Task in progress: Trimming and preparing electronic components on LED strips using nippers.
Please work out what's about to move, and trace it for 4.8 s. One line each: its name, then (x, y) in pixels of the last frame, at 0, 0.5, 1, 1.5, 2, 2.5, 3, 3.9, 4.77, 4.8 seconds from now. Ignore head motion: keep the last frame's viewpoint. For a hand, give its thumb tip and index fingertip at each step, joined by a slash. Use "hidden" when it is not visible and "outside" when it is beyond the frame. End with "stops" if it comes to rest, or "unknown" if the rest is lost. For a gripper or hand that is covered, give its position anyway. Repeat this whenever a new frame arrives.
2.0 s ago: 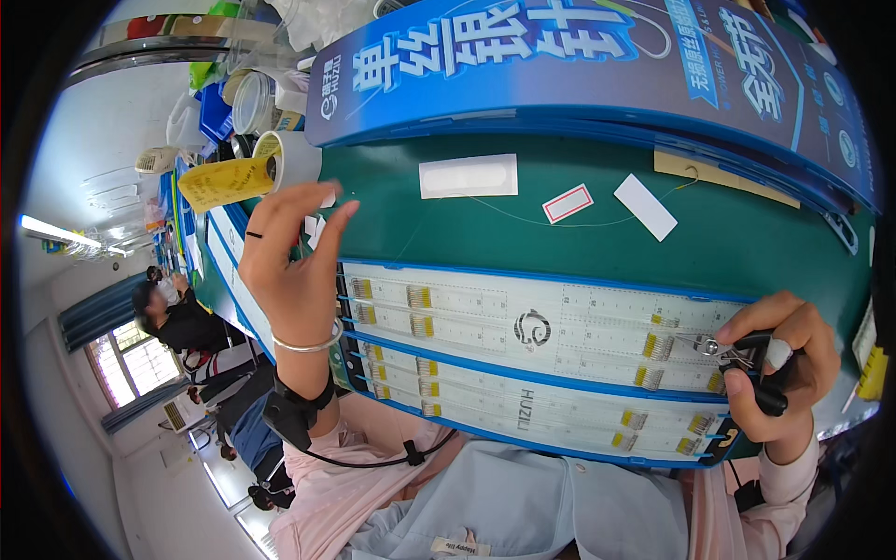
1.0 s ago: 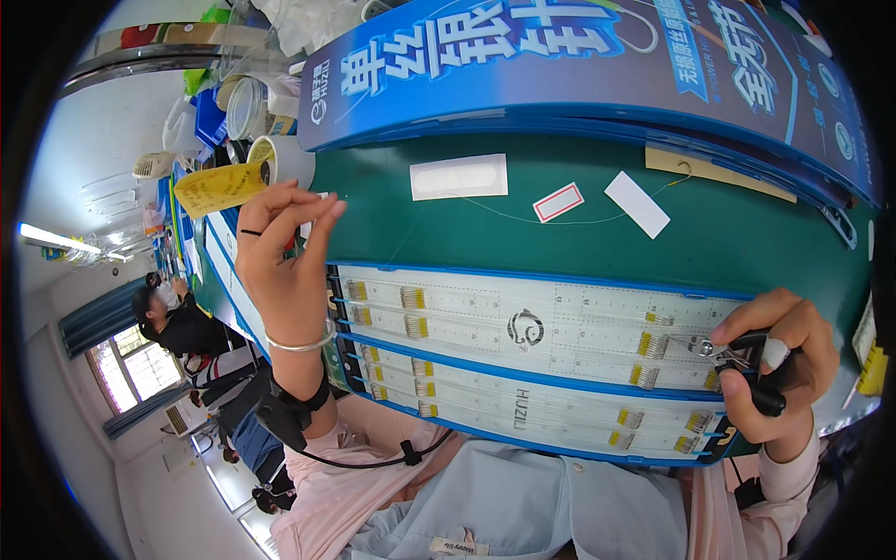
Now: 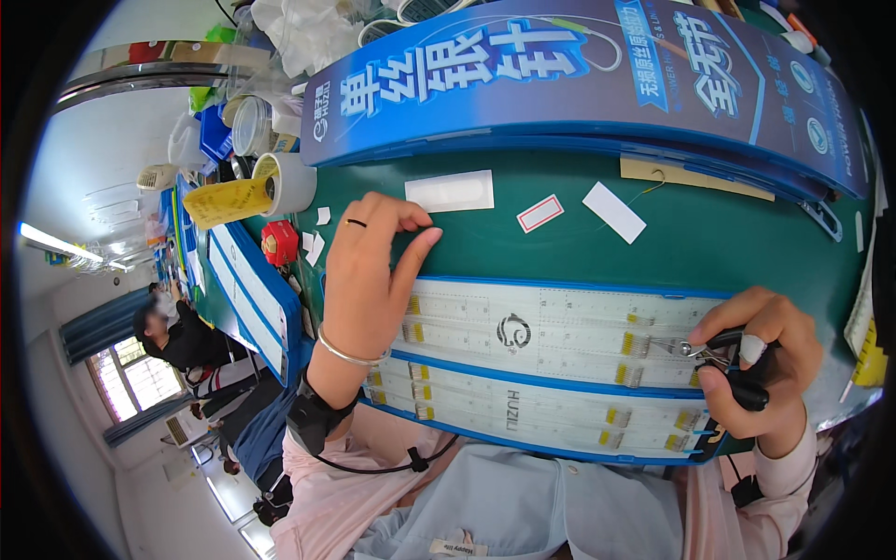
black-handled nippers: (721, 357) (760, 352) (770, 357) (775, 354) (776, 344) (774, 357) stops
fishing hook with thin line: (655, 181) (649, 199) (680, 361) (685, 355) hidden hidden hidden hidden hidden hidden
left hand: (429, 235)/(415, 219) (595, 275)/(601, 269) (668, 340)/(685, 334) (670, 341)/(689, 334) (649, 434)/(700, 325) (646, 423)/(685, 343) unknown
right hand: (699, 371)/(750, 358) (768, 369)/(806, 348) (778, 364)/(811, 348) (790, 351)/(816, 339) (770, 361)/(809, 347) (776, 370)/(808, 361) (772, 379)/(803, 370) (776, 377)/(810, 362) stops

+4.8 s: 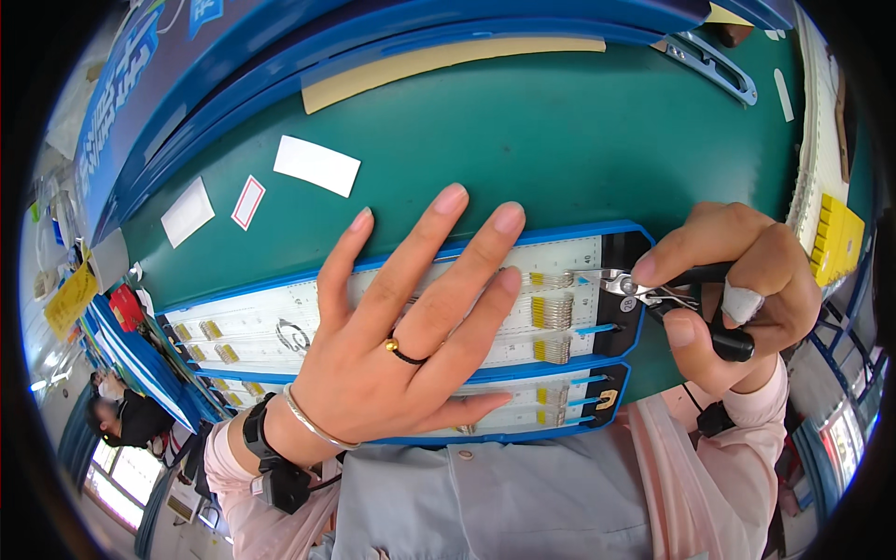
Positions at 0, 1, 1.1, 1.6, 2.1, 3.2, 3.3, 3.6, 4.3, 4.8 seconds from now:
black-handled nippers: (661, 294) (808, 363) (844, 365) hidden hidden outside outside outside outside hidden
left hand: (502, 387)/(493, 280) (347, 429)/(236, 308) (322, 414)/(221, 315) (355, 361)/(267, 298) unknown
right hand: (670, 322)/(733, 303) (798, 356)/(834, 317) (837, 353)/(860, 332) (804, 247)/(819, 238) (814, 232)/(827, 225) outside outside outside unknown

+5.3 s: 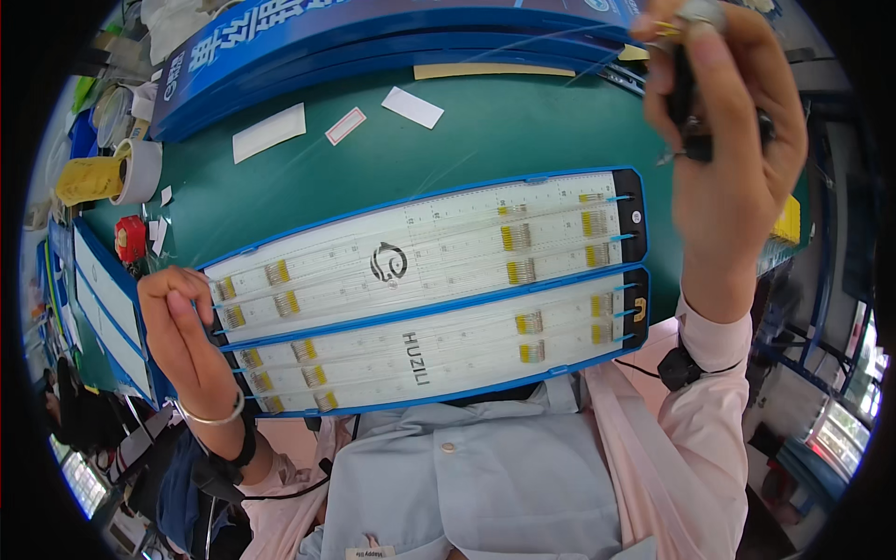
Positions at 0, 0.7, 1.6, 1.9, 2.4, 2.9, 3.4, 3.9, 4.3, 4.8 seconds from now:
black-handled nippers: (696, 126) (568, 144) (688, 171) (725, 242) (607, 318) (595, 316) stops
fishing hook with thin line: (666, 28) (409, 113) (422, 112) stops
left hand: (174, 289)/(192, 291) (181, 263)/(174, 241) (492, 407)/(495, 325) (474, 368)/(496, 324) (473, 354)/(495, 333) (476, 359)/(499, 332) (469, 354)/(487, 331) (471, 349)/(494, 327) stops
right hand: (731, 30)/outside (541, 113)/(527, 72) (648, 150)/(658, 139) (681, 222)/(730, 187) (593, 342)/(646, 314) (580, 342)/(632, 316) (582, 350)/(635, 321) stops

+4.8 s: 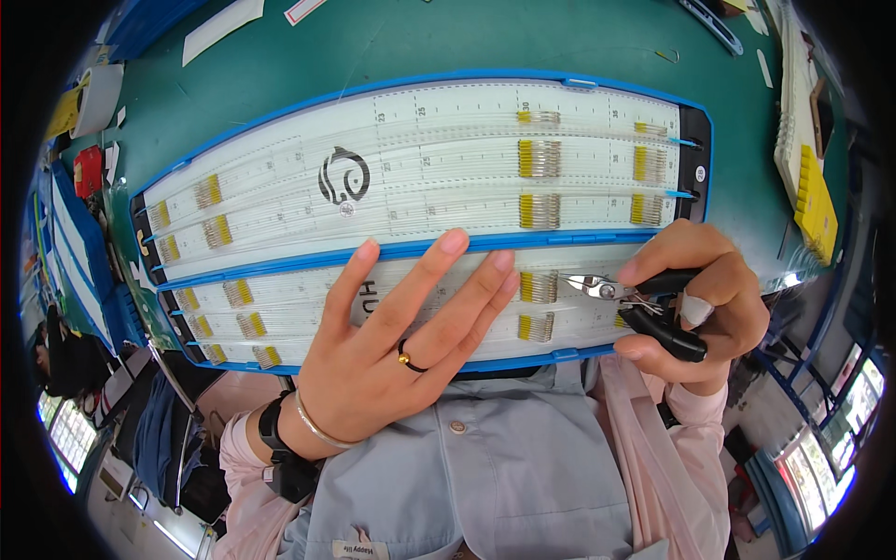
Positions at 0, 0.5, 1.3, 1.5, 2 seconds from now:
black-handled nippers: (640, 297) (668, 289) (729, 237) stops
left hand: (455, 312)/(492, 285) (457, 312)/(498, 280) (434, 337)/(512, 283) (438, 341)/(499, 276) (433, 309)/(504, 266)
right hand: (607, 347)/(688, 315) (633, 332)/(715, 297) (765, 193)/(793, 156) (778, 211)/(816, 186) (808, 240)/(825, 224)

